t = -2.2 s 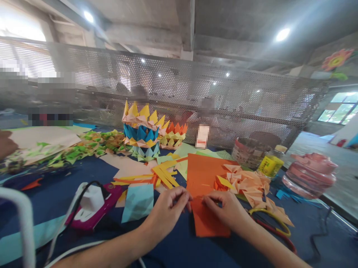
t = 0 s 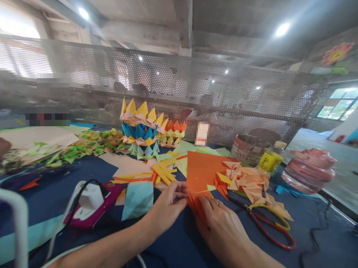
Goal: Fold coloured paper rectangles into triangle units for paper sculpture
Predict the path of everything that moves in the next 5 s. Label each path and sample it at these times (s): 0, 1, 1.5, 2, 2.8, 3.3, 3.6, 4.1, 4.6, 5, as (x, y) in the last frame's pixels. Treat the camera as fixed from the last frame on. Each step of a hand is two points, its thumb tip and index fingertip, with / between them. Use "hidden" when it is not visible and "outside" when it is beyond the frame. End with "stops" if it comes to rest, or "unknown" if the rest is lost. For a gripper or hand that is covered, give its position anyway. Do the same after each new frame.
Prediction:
small orange paper square: (199, 204) (195, 195) (199, 193) (195, 182) (197, 194) (196, 197) (196, 197) (195, 201) stops
stack of yellow and orange paper squares: (201, 205) (197, 199) (202, 210) stops
left hand: (187, 200)/(188, 189) (182, 198)/(187, 185) (192, 197)/(190, 186) (194, 189)/(196, 189) (192, 193)/(185, 187) (190, 193)/(185, 182) (190, 192)/(185, 182) (194, 202)/(191, 188) (197, 208)/(192, 212) (197, 205)/(192, 210)
right hand: (201, 214)/(198, 205) (203, 201)/(197, 203) (210, 189)/(206, 190) (208, 189)/(209, 176) (205, 194)/(207, 184) (201, 193)/(197, 194) (201, 193)/(202, 201) (200, 197)/(202, 204) (199, 199)/(199, 206) (192, 209)/(192, 196)

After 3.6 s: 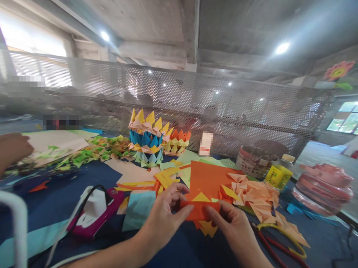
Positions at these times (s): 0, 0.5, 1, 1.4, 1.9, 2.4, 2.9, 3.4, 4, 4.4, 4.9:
small orange paper square: (200, 211) (199, 215) (198, 217) (197, 215) (197, 213) (195, 214) (197, 211) (200, 204) (201, 204) (200, 200) (200, 200)
left hand: (193, 205)/(189, 194) (198, 216)/(195, 200) (200, 223)/(196, 228) (201, 220)/(195, 226) (201, 218)/(196, 224) (201, 222)/(194, 225) (201, 221)/(191, 226) (197, 211)/(187, 217) (191, 209)/(186, 215) (189, 208)/(187, 212) (190, 211)/(181, 214)
right hand: (205, 206)/(206, 216) (204, 211)/(206, 219) (203, 213)/(203, 221) (195, 224)/(195, 209) (201, 213)/(198, 203) (197, 220)/(196, 212) (201, 214)/(203, 201) (207, 206)/(209, 193) (210, 201)/(210, 193) (209, 199)/(214, 191) (213, 197)/(214, 189)

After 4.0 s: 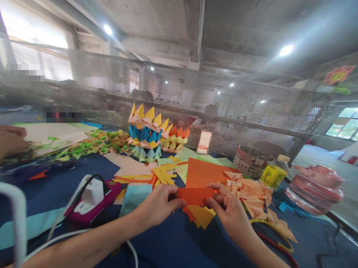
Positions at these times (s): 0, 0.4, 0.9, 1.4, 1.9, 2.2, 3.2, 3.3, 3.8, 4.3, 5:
small orange paper square: (196, 197) (195, 194) (195, 193) (195, 197) (186, 212) (179, 215) (189, 235) (189, 237) (186, 237) stops
left hand: (186, 201)/(181, 206) (184, 200)/(182, 204) (185, 203)/(176, 205) (188, 183)/(187, 198) (196, 215)/(199, 204) (194, 221)/(197, 209) (173, 234)/(185, 254) (177, 239)/(179, 259) (184, 243)/(181, 249) (181, 244)/(175, 246) (175, 244)/(177, 242)
right hand: (204, 193)/(205, 187) (203, 192)/(209, 186) (207, 190)/(209, 184) (208, 191)/(208, 184) (205, 202)/(200, 192) (195, 219)/(185, 206) (202, 239)/(192, 250) (202, 240)/(191, 249) (190, 246)/(195, 251) (188, 243)/(194, 248) (190, 245)/(195, 247)

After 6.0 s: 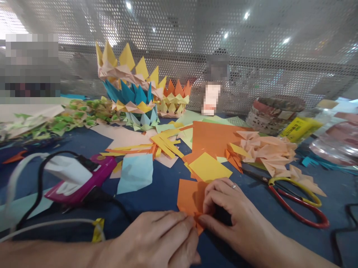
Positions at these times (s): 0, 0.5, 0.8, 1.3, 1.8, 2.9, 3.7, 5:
small orange paper square: (194, 204) (195, 203) (195, 204) (196, 205) (195, 207) (193, 208) (198, 208) (202, 216)
left hand: (202, 254)/(200, 233) (207, 262)/(197, 234) (202, 264)/(198, 234) (195, 238)/(197, 237) (195, 253)/(190, 231) (204, 249)/(187, 217) (196, 234)/(193, 221) (183, 220)/(199, 243)
right hand: (203, 212)/(210, 216) (204, 212)/(210, 216) (210, 210)/(208, 207) (214, 207)/(196, 220) (212, 214)/(193, 227) (210, 217)/(197, 231) (217, 206)/(209, 213) (214, 227)/(211, 237)

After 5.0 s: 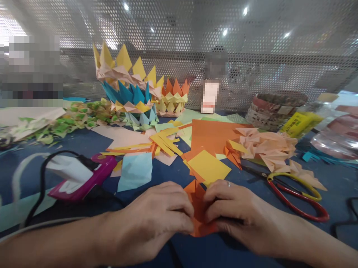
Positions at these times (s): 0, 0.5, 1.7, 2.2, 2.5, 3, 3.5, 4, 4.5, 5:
small orange paper square: (200, 211) (197, 214) (196, 213) (192, 210) (191, 210) (191, 209) (192, 210) (195, 214) stops
left hand: (180, 215)/(196, 237) (192, 214)/(189, 230) (191, 218)/(186, 229) unknown
right hand: (212, 221)/(208, 231) (206, 225)/(213, 228) (199, 219)/(208, 222) (200, 217)/(210, 220) (200, 216)/(208, 220) (201, 215)/(210, 221) (202, 212)/(207, 210) (200, 219)/(206, 217) stops

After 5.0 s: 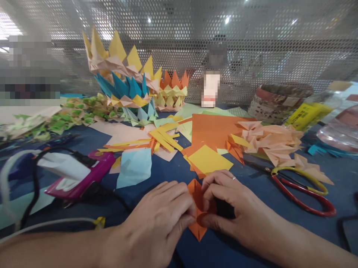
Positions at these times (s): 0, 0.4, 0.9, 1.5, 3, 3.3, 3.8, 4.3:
small orange paper square: (198, 211) (199, 210) (194, 208) (193, 208) (197, 210) (196, 210) (200, 215) (195, 193)
left hand: (188, 207)/(191, 222) (190, 210)/(194, 219) (193, 238)/(203, 239) (192, 246)/(200, 245) (187, 201)/(188, 204) (174, 189)/(194, 190) (180, 194)/(204, 199) (182, 191)/(192, 183)
right hand: (202, 218)/(209, 213) (200, 217)/(208, 213) (202, 216)/(212, 215) (199, 211)/(208, 209) (204, 204)/(205, 205) (206, 199)/(208, 199) (202, 212)/(205, 206) (214, 196)/(203, 199)

